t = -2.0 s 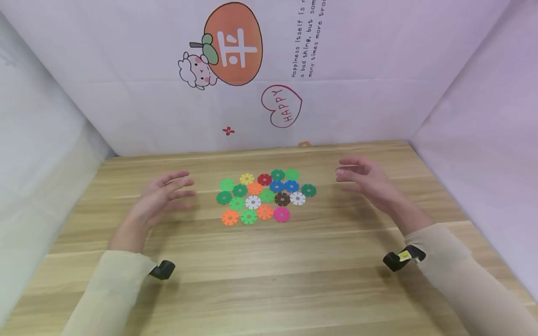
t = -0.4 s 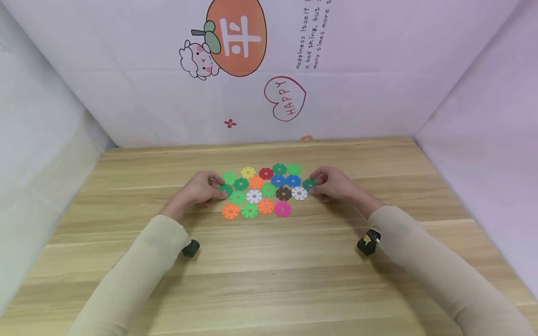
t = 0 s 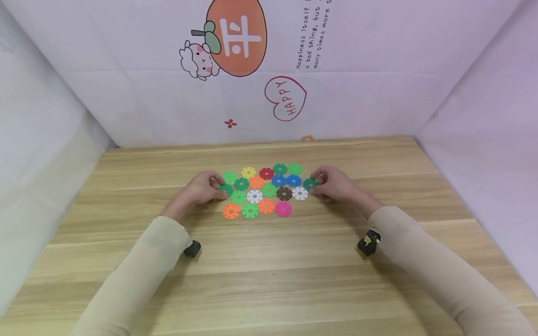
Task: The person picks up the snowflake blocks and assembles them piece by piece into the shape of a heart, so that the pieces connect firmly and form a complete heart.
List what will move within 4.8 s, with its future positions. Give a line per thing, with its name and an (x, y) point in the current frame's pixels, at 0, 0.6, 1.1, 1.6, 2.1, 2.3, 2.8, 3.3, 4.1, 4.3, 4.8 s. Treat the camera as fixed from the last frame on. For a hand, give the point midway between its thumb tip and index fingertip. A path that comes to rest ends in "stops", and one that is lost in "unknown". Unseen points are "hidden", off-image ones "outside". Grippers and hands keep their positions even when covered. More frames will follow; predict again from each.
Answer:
dark green snowflake block: (225, 191) (224, 191) (223, 186) (243, 182) (260, 179) (264, 180) (269, 182) (269, 184) (261, 172) (255, 169) (241, 168)
dark green snowflake block: (310, 185) (311, 185) (312, 186) (300, 182) (287, 185) (283, 185) (282, 186) (278, 188) (273, 175) (265, 177) (250, 178)
left hand: (231, 191) (229, 191) (225, 184) (243, 179) (260, 181) (265, 182) (268, 184) (269, 189) (260, 175) (265, 179) (252, 179)
right hand: (316, 185) (316, 184) (321, 184) (312, 183) (298, 185) (295, 185) (293, 186) (289, 188) (284, 179) (277, 180) (300, 167)

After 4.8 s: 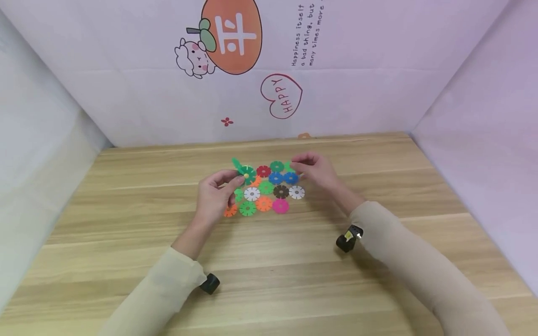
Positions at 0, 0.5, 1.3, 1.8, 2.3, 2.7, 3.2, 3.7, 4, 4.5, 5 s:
dark green snowflake block: (238, 165) (236, 167) (233, 167) (233, 166) (235, 167) (244, 167) (247, 170) (252, 167) (253, 169) (254, 171) (260, 172)
dark green snowflake block: (247, 175) (242, 177) (239, 177) (240, 177) (243, 177) (252, 178) (256, 180) (259, 179) (260, 182) (261, 185) (266, 187)
dark green snowflake block: (277, 167) (277, 167) (276, 165) (279, 165) (276, 166) (272, 171) (272, 172) (272, 171) (272, 174) (274, 177) (281, 181)
left hand: (249, 176) (244, 177) (240, 179) (240, 179) (244, 179) (253, 179) (256, 182) (260, 181) (260, 183) (260, 187) (265, 189)
right hand: (296, 164) (299, 168) (284, 165) (287, 165) (287, 165) (283, 169) (283, 170) (283, 173) (285, 178) (285, 182) (288, 187)

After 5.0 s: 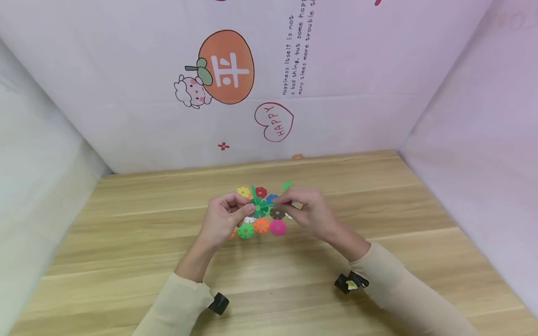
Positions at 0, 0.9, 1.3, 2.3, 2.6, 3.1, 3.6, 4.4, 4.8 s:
dark green snowflake block: (254, 193) (253, 180) (270, 178) (277, 180) (278, 181) (279, 184) (279, 182) (273, 187) (273, 188)
dark green snowflake block: (260, 207) (262, 188) (279, 187) (289, 185) (290, 186) (291, 188) (291, 187) (287, 192) (286, 192)
dark green snowflake block: (269, 204) (272, 181) (288, 178) (295, 175) (296, 174) (296, 176) (297, 175) (292, 179) (291, 179)
light green snowflake block: (245, 231) (245, 231) (245, 231) (245, 231) (244, 227) (244, 227) (248, 197) (258, 185) (261, 187)
left hand: (258, 209) (264, 191) (262, 206) (249, 225) (250, 227) (249, 226) (251, 200) (260, 184) (262, 187)
right hand: (280, 207) (273, 195) (283, 190) (296, 190) (298, 190) (298, 192) (298, 192) (295, 195) (294, 196)

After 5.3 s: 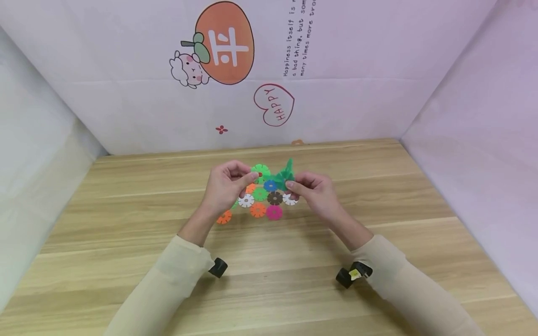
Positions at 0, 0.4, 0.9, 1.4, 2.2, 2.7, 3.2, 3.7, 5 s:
dark green snowflake block: (272, 177) (271, 177) (274, 177) (275, 174) (281, 173) (284, 170) (280, 170) (277, 170) (273, 180)
dark green snowflake block: (284, 180) (283, 180) (287, 177) (287, 173) (295, 171) (296, 175) (292, 175) (288, 175) (284, 181)
dark green snowflake block: (289, 167) (288, 167) (289, 163) (286, 159) (294, 157) (303, 162) (299, 163) (296, 162) (286, 168)
light green snowflake block: (261, 175) (260, 173) (263, 176) (262, 175) (270, 173) (274, 165) (271, 166) (266, 166) (260, 180)
white snowflake block: (246, 200) (246, 200) (246, 200) (246, 200) (246, 200) (246, 198) (251, 183) (256, 180) (258, 193)
left hand: (261, 176) (261, 176) (261, 178) (260, 177) (249, 200) (249, 197) (254, 187) (258, 185) (265, 191)
right hand: (292, 185) (291, 184) (296, 179) (294, 181) (302, 175) (304, 180) (301, 180) (297, 181) (294, 186)

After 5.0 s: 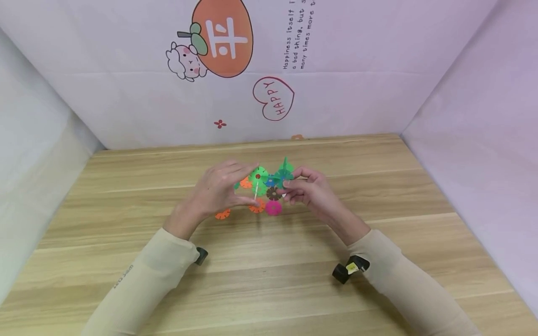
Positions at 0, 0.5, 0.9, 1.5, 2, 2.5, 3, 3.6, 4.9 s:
dark green snowflake block: (272, 176) (270, 176) (269, 176) (270, 175) (255, 163) (242, 161) (240, 162) (245, 160) (250, 161)
dark green snowflake block: (283, 177) (281, 177) (281, 176) (283, 175) (266, 160) (254, 157) (252, 158) (257, 156) (260, 153)
dark green snowflake block: (285, 164) (284, 164) (284, 163) (284, 161) (264, 147) (251, 145) (248, 146) (252, 144) (250, 141)
light green snowflake block: (259, 176) (257, 176) (257, 175) (259, 175) (244, 165) (231, 164) (229, 165) (235, 165) (241, 168)
white snowflake block: (256, 189) (256, 188) (257, 187) (259, 186) (246, 176) (236, 175) (234, 176) (240, 176) (249, 178)
light green snowflake block: (289, 169) (289, 169) (289, 169) (289, 169) (289, 169) (289, 169) (284, 168) (292, 171) (258, 189)
left hand: (264, 188) (264, 186) (264, 184) (258, 173) (245, 168) (233, 166) (230, 168) (236, 169) (242, 173)
right hand: (293, 183) (291, 183) (291, 181) (292, 180) (285, 190) (296, 177) (294, 167) (302, 175) (272, 190)

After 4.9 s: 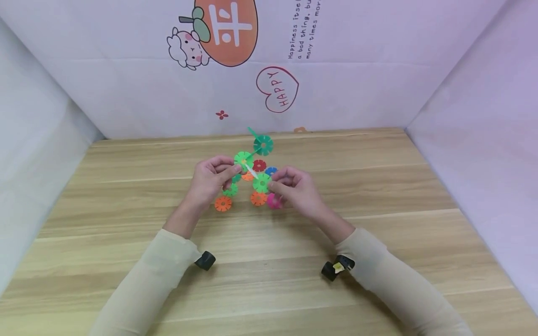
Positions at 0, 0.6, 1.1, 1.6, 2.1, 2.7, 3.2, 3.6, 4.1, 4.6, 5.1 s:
dark green snowflake block: (253, 154) (255, 156) (253, 155) (257, 156) (256, 155) (250, 152) (237, 147) stops
dark green snowflake block: (263, 146) (265, 147) (263, 146) (267, 149) (267, 147) (261, 144) (248, 138) stops
dark green snowflake block: (253, 133) (257, 135) (252, 134) (258, 137) (259, 134) (253, 134) (239, 127) (237, 127) stops
light green snowflake block: (244, 161) (245, 164) (244, 163) (246, 164) (246, 161) (241, 159) (228, 154) stops
white snowflake block: (252, 172) (253, 174) (252, 174) (254, 175) (253, 172) (248, 169) (236, 164) stops
light green snowflake block: (262, 183) (261, 185) (260, 186) (261, 187) (260, 184) (254, 182) (244, 175) stops
left hand: (244, 166) (248, 168) (246, 169) (249, 168) (248, 166) (242, 160) (230, 155) stops

